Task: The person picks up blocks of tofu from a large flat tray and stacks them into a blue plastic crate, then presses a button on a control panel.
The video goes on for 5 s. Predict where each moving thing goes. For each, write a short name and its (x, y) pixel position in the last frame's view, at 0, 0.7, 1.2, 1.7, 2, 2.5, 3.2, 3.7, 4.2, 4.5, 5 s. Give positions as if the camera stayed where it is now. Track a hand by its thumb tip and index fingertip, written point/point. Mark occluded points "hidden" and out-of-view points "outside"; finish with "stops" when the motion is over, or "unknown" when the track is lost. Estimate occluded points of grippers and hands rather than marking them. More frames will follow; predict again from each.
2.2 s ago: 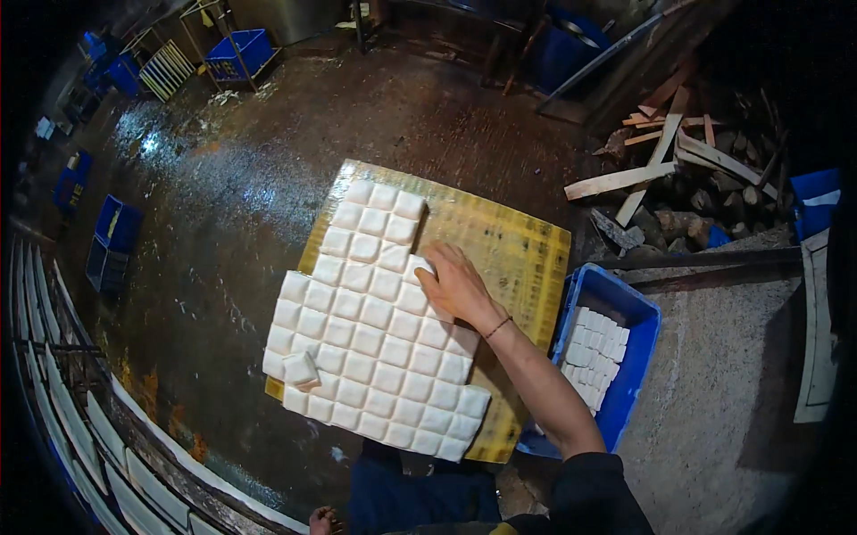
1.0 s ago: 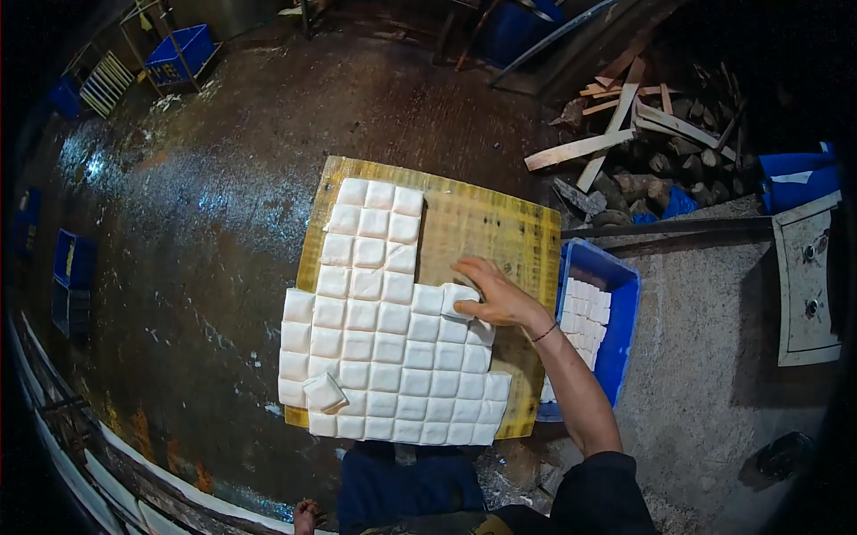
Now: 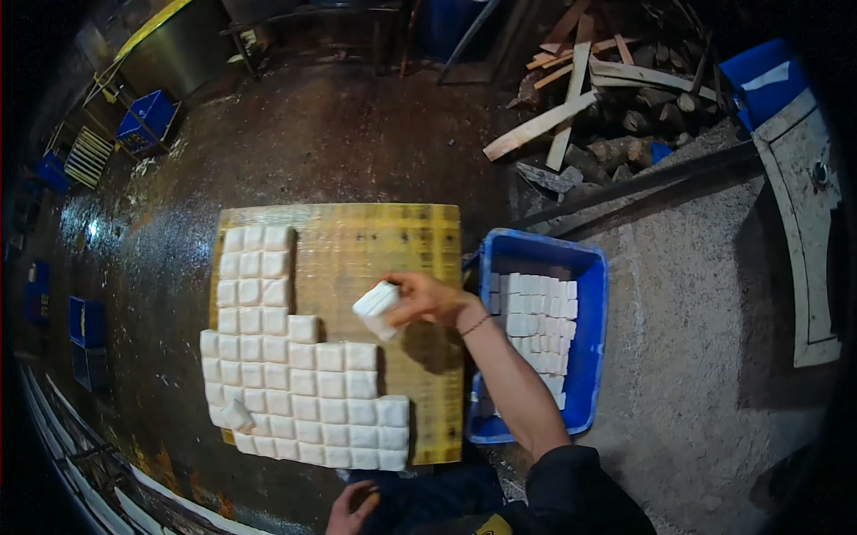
white tofu block stack: (378, 309) (508, 265) hidden hidden hidden hidden hidden hidden hidden hidden hidden
white tofu block stack: (277, 238) (277, 238) (277, 238) (300, 229) (284, 242) (268, 235) (255, 250) (351, 219) (516, 269) (501, 268) hidden
left hand: (379, 497)/(375, 483) (516, 306)/(512, 285) (542, 351)/(539, 322) (293, 436)/(276, 421) (216, 464)/(199, 452) (292, 520)/(279, 514) (285, 513)/(276, 507) (297, 516)/(287, 512) (337, 530)/(328, 527) outside outside
right hand: (396, 322)/(380, 296) (499, 262)/(502, 260) (512, 253)/(512, 256) (295, 235)/(301, 224) (285, 251)/(293, 227) (267, 243)/(270, 222) (256, 264)/(263, 237) (368, 229)/(359, 199) (511, 265)/(520, 264) (497, 264)/(506, 267) (440, 276)/(444, 266)

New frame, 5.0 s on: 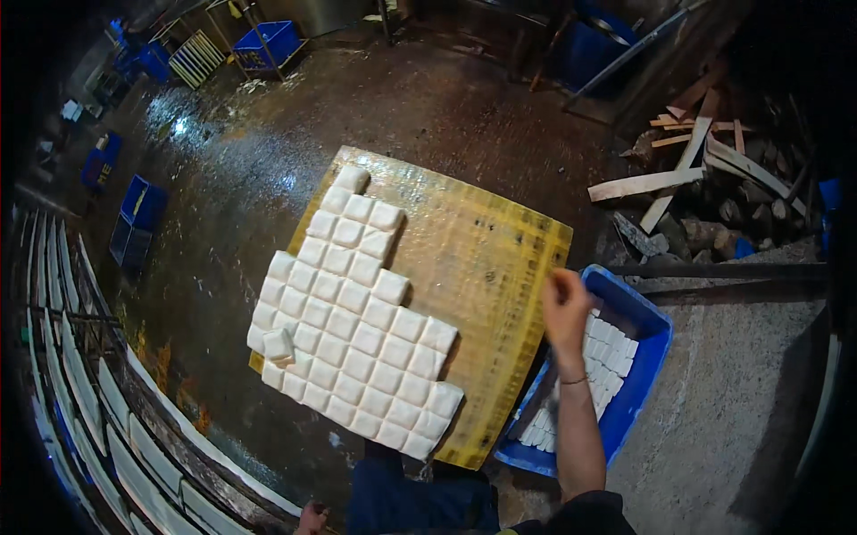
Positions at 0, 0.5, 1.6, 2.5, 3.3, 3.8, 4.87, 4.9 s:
white tofu block stack: (390, 286) (391, 289) (388, 229) (630, 308) (592, 315) hidden hidden hidden
left hand: (324, 511)/(316, 501) (297, 489)/(293, 484) (290, 487)/(287, 483) (572, 419)/(580, 405) (590, 352)/(598, 336) (591, 425)/(602, 398) (306, 493)/(294, 477) (306, 495)/(293, 480)
right hand: (538, 288)/(544, 279) (389, 297)/(401, 276) (378, 236)/(396, 209) (634, 314)/(626, 287) (599, 304)/(600, 313) (617, 310)/(618, 310) (438, 349)/(446, 325) (437, 354)/(444, 330)

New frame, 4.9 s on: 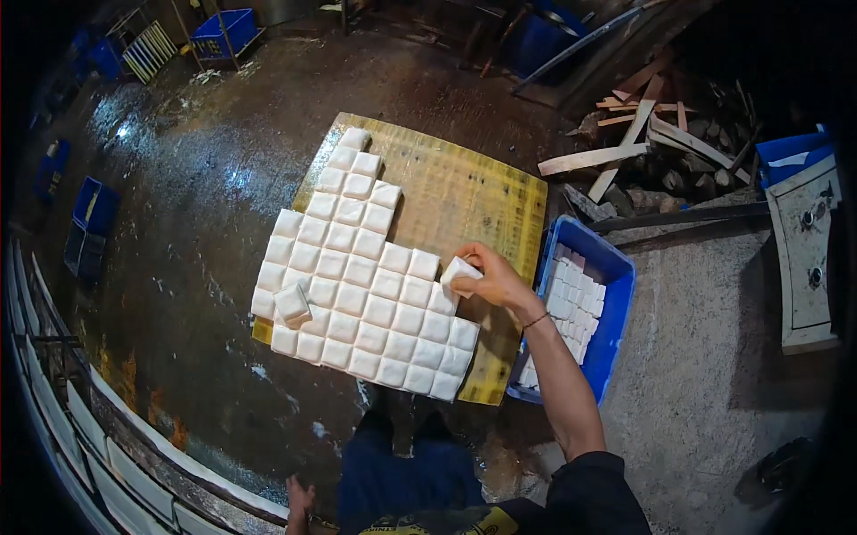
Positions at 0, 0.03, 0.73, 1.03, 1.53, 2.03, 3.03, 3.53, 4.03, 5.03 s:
white tofu block stack: (459, 276) (457, 281) (436, 310) (451, 313) (603, 270) (593, 275) hidden hidden hidden hidden
white tofu block stack: (424, 265) (424, 265) (424, 265) (424, 265) (424, 265) (424, 265) (424, 265) (424, 265) (430, 266) (417, 301)
left hand: (312, 483)/(296, 468) (312, 486)/(295, 471) (315, 465)/(306, 454) (319, 444)/(313, 432) (578, 341)/(576, 325) (576, 328)/(580, 304) (419, 403)/(418, 385) (307, 470)/(296, 460) (312, 454)/(303, 444) (305, 398)/(299, 379)
right hand: (450, 288)/(451, 268) (451, 293)/(451, 272) (430, 321)/(432, 282) (445, 327)/(440, 296) (603, 275)/(596, 261) (586, 267)/(592, 273) (537, 280)/(540, 270) (418, 274)/(427, 250) (426, 272)/(430, 252) (411, 317)/(408, 288)

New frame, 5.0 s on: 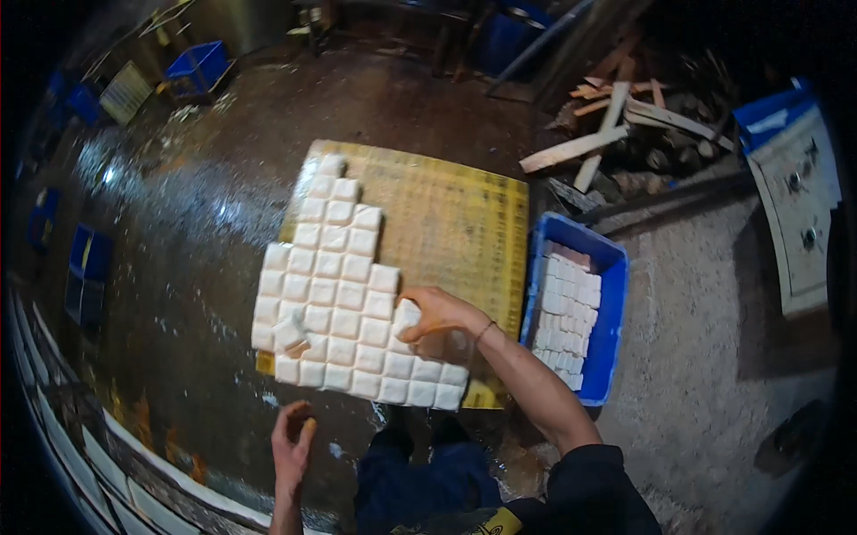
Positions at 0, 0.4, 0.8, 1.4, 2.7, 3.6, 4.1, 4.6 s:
white tofu block stack: (407, 318) (572, 271) (598, 297) hidden hidden hidden hidden hidden
white tofu block stack: (454, 374) (454, 374) hidden hidden (455, 344) (455, 349) (461, 363) (443, 389)
left hand: (313, 424)/(305, 406) (553, 272)/(555, 253) (571, 286)/(576, 273) (559, 288)/(572, 276) (446, 412)/(443, 405) (450, 413)/(446, 394) (448, 415)/(444, 396) (455, 420)/(450, 400)
right hand: (404, 335)/(398, 306) (575, 282)/(564, 262) (594, 299)/(597, 293) (582, 264)/(593, 267) (452, 354)/(455, 327) (452, 355)/(455, 338) (460, 367)/(456, 343) (446, 400)/(448, 358)

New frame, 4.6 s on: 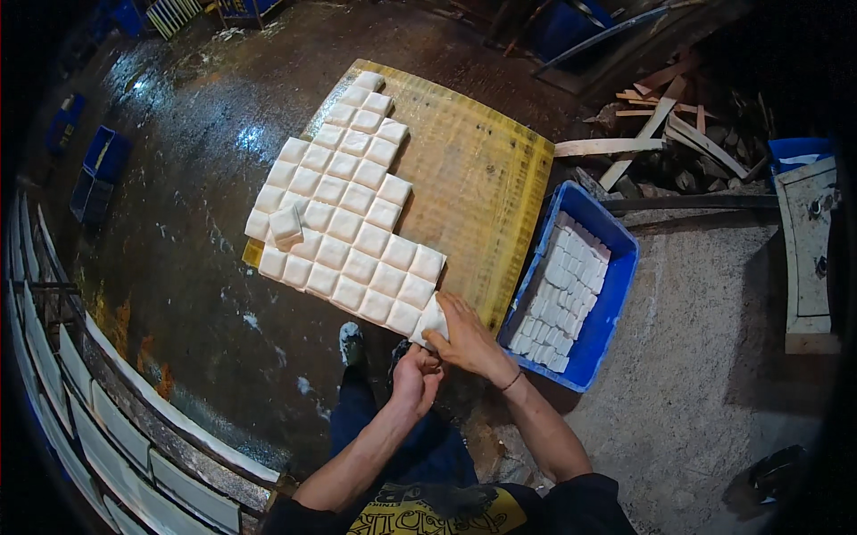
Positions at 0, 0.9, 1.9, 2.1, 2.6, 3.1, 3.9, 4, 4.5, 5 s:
white tofu block stack: (433, 320) (516, 332) (502, 333) (502, 333) hidden hidden hidden hidden hidden hidden
white tofu block: (422, 340) (412, 329) (533, 344) (509, 341) hidden hidden hidden hidden hidden hidden
white tofu block stack: (427, 263) (427, 263) (427, 263) (427, 263) (427, 263) (425, 262) (418, 294) (423, 294) (412, 304) (551, 321)
left hand: (436, 357)/(436, 336) (421, 328)/(414, 331) (517, 354)/(499, 333) (486, 368)/(477, 349) (394, 367)/(385, 351) (412, 338)/(395, 315) (407, 343)/(393, 318) (411, 344)/(398, 318) (413, 350)/(407, 318) (360, 364)/(345, 347)
right hand: (432, 333)/(444, 291) (509, 330)/(513, 322) (531, 342)/(528, 328) (509, 332)/(511, 331) (524, 308)/(532, 303) (418, 269)/(430, 243) (420, 297)/(426, 270) (421, 296)/(431, 261) (409, 316)/(418, 279) (542, 330)/(543, 307)

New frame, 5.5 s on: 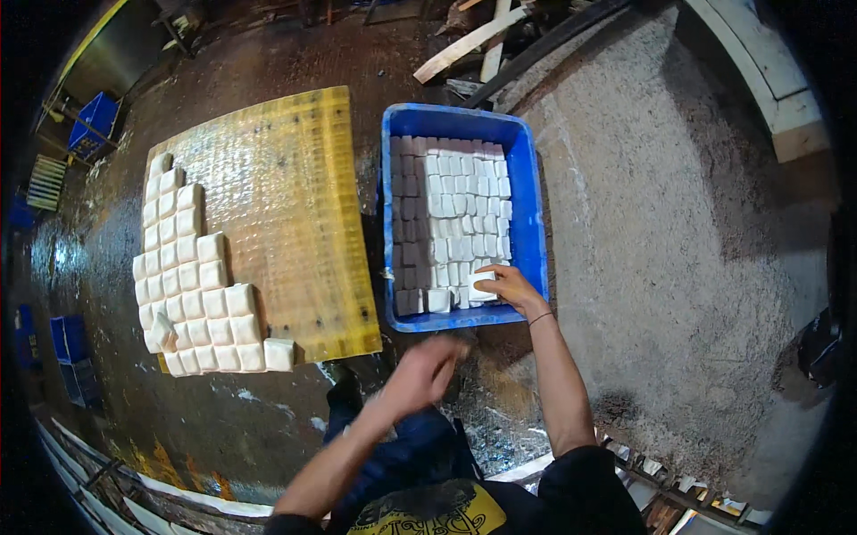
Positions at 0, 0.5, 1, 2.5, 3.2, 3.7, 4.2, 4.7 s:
white tofu block stack: (482, 285) (471, 289) (449, 297) hidden hidden hidden hidden hidden
white tofu block: (279, 353) (279, 353) (279, 353) (249, 293) (242, 313) (409, 259) (479, 297) hidden
left hand: (444, 361)/(456, 345) (426, 306)/(428, 306) (412, 314)/(425, 309) (241, 375)/(251, 356) (253, 399)/(260, 386) (283, 408)/(289, 397) (295, 403)/(299, 394) (279, 413)/(282, 402)
right hand: (477, 285)/(475, 276) (463, 292)/(467, 280) (439, 290)/(445, 294) (241, 306)/(242, 280) (245, 329)/(240, 294) (406, 270)/(399, 242) (464, 289)/(471, 288) (353, 247)/(360, 229)

